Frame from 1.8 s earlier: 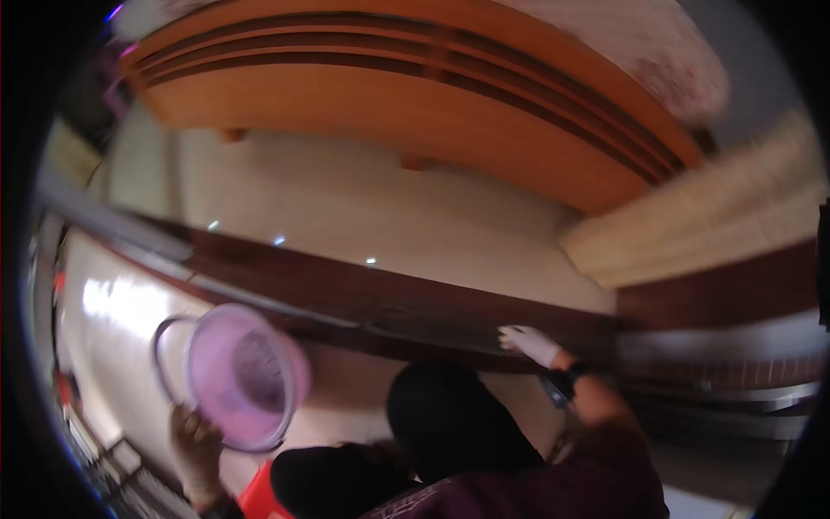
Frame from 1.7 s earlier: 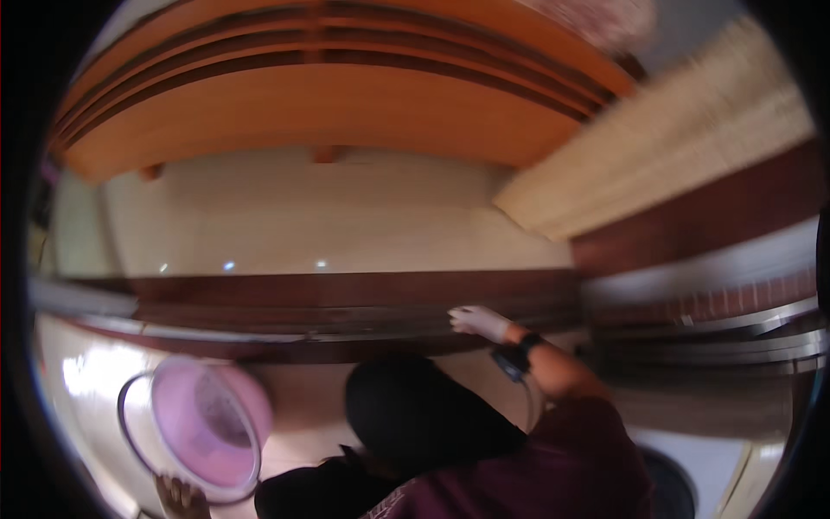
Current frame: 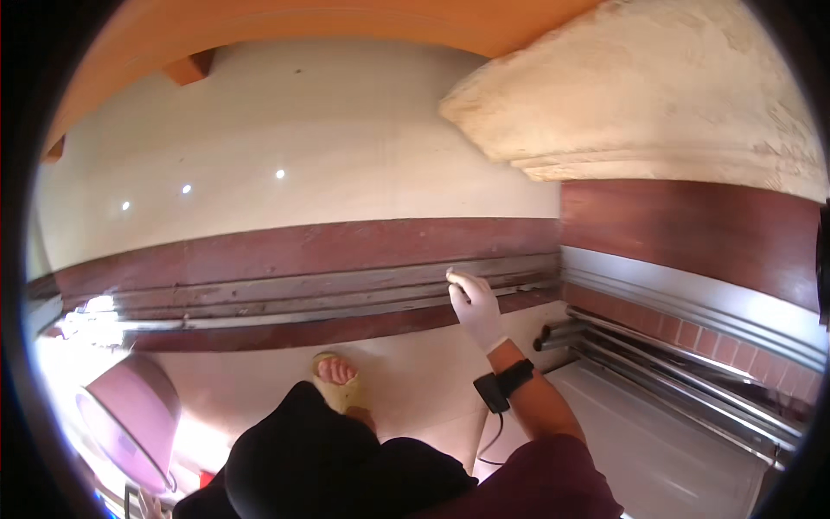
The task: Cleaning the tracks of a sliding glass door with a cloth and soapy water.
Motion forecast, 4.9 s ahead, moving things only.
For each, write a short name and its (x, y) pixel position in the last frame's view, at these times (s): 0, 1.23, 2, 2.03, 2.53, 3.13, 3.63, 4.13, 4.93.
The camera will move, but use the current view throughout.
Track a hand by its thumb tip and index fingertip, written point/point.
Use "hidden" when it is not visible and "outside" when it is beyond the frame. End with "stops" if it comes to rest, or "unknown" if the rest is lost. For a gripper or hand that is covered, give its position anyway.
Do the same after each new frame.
purple plastic bucket: (130, 422) (145, 412) stops
small thin stick: (450, 272) hidden (196, 265) (195, 267) (192, 293) (200, 304) (282, 262) (277, 271) (271, 284)
left hand: (146, 504)/(148, 501) (141, 460)/(133, 460) stops
right hand: (462, 283)/(462, 274) (216, 293)/(215, 290) (200, 263)/(198, 262) (198, 262)/(194, 263) (192, 288)/(191, 287) (204, 299)/(201, 299) (285, 263)/(281, 260) (258, 281)/(258, 282) (273, 273)/(272, 270)

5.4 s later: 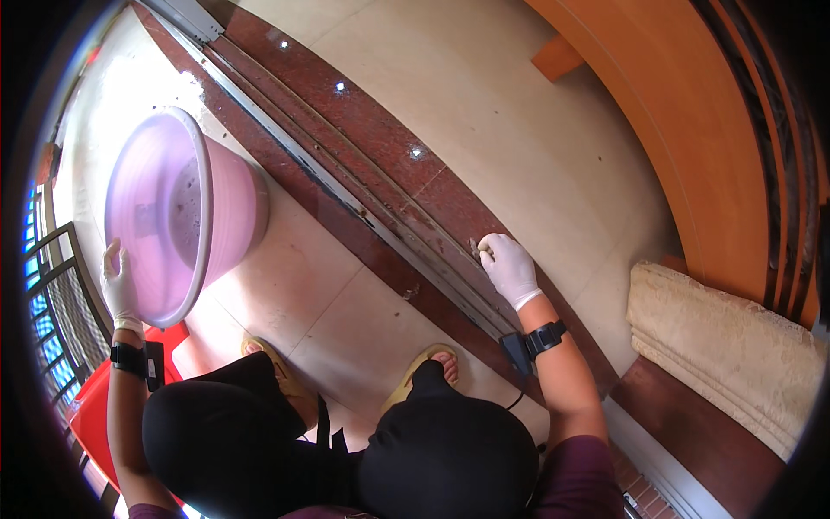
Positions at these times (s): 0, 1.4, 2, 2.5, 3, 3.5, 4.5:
purple plastic bucket: (184, 214) (178, 213) (199, 216) (182, 228) (170, 231) (170, 204) (170, 204)
white cleaning cloth: hidden hidden hidden hidden (257, 222) (143, 215) (124, 268)
small thin stick: (477, 249) hidden (252, 185) hidden hidden hidden hidden
left hand: (121, 250)/(118, 240) (131, 251)/(118, 237) (148, 248)/(134, 223) (137, 248)/(125, 211) (130, 252)/(116, 211) (87, 253)/(88, 223) (97, 267)/(155, 239)
right hand: (481, 253)/(483, 249) (419, 299)/(411, 280) (269, 178)/(259, 171) (240, 214)/(222, 191) (262, 227)/(267, 219) (150, 232)/(151, 214) (125, 238)/(122, 224)

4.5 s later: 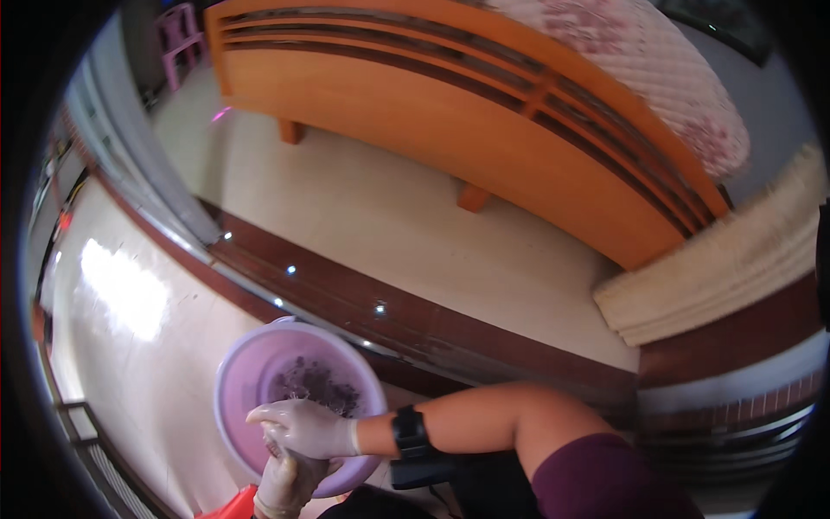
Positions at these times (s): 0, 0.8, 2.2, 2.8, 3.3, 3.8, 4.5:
white cleaning cloth: (283, 445) hidden hidden (725, 390) (667, 350) (716, 334) hidden
left hand: (274, 446)/(308, 418) (281, 400)/(285, 404) unknown
right hand: (268, 424)/(254, 414) (239, 391)/(233, 366) unknown

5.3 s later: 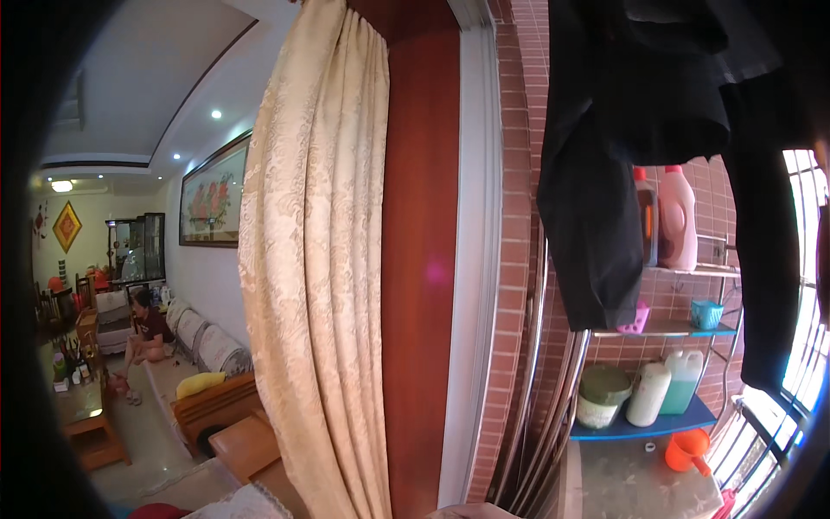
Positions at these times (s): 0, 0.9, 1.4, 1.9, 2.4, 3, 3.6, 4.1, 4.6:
white cleaning cloth: hidden (434, 391) (487, 116) (492, 112) (465, 438) (465, 405) (451, 454) (493, 339) (478, 234)
cream patterned curtain: (318, 259) (318, 259) (318, 259) (335, 223) (341, 264) (344, 316) (337, 323) (338, 291) (337, 287)
left hand: outside (405, 454)/(411, 438) (399, 380)/(401, 351) (395, 362)/(402, 355) (397, 361)/(405, 354) (382, 355)/(392, 350) (381, 351)/(390, 348) (386, 351)/(395, 349) (387, 353)/(396, 350)
right hand: outside/(439, 516) (432, 399)/(441, 383) (475, 107)/(474, 84) (488, 112)/(479, 102) (455, 431)/(465, 425) (456, 390)/(461, 389) (446, 455)/(458, 442) (479, 340)/(490, 328) (470, 208)/(481, 207)

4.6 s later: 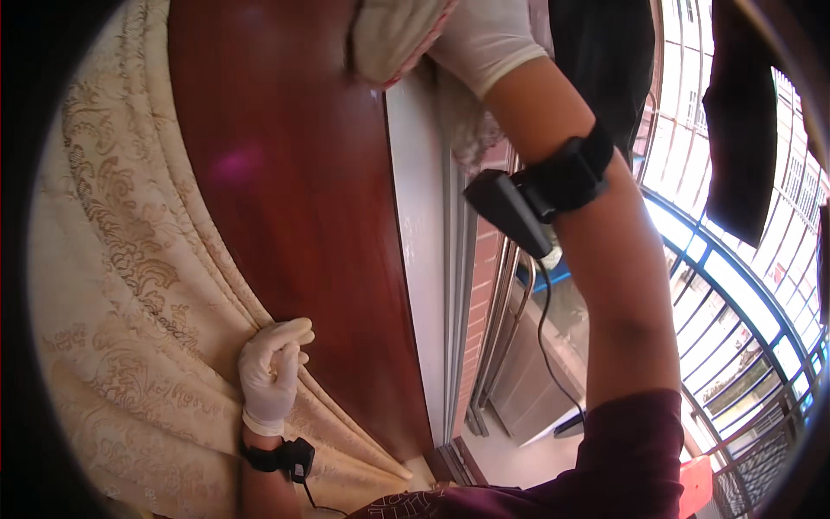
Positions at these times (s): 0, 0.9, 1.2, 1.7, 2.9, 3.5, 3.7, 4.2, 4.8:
white cleaning cloth: (409, 45) (453, 401) (431, 312) (434, 401) (449, 420) (447, 391) (442, 391) (442, 389) (453, 400)
cream patterned curtain: (143, 331) (174, 343) (215, 371) (231, 370) (134, 376) outside stops
left hand: (294, 343)/(304, 327) (293, 349)/(299, 328) (277, 346)/(278, 323) (270, 352)/(265, 325) (330, 423)/(327, 405) outside/(605, 515) (690, 508)/(676, 492) (717, 510)/(717, 494) outside/(655, 493)
right hand: outside (436, 396)/(442, 401) (415, 288)/(416, 273) (419, 394)/(425, 388) (440, 432)/(435, 423) (435, 403)/(428, 380) (432, 416)/(421, 380) (448, 417)/(440, 395) (441, 413)/(432, 387)

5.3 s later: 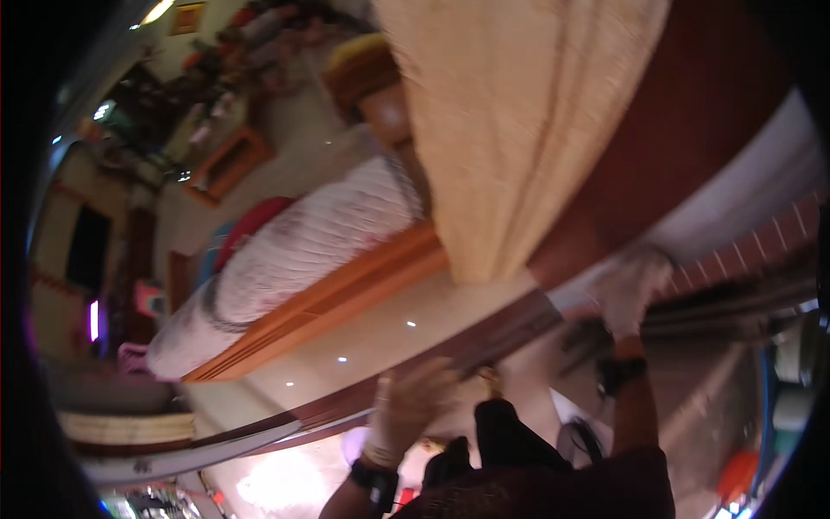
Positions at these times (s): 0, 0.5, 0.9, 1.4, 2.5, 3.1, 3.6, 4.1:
white cleaning cloth: (635, 279) (655, 276) (605, 293) (553, 309) (640, 236) (587, 295) (573, 292) (556, 293)
left hand: (388, 373)/(447, 365) (371, 409)/(399, 400) (398, 368)/(418, 358) (393, 367)/(406, 353) (403, 365)/(419, 357) (397, 374)/(409, 365) (400, 367)/(412, 359) (401, 369)/(413, 363)
right hand: (613, 281)/(633, 261) (633, 269)/(645, 256) (588, 291)/(603, 282) (551, 303)/(561, 299) (627, 243)/(638, 243) (586, 290)/(591, 281) (572, 287)/(572, 284) (553, 299)/(555, 294)

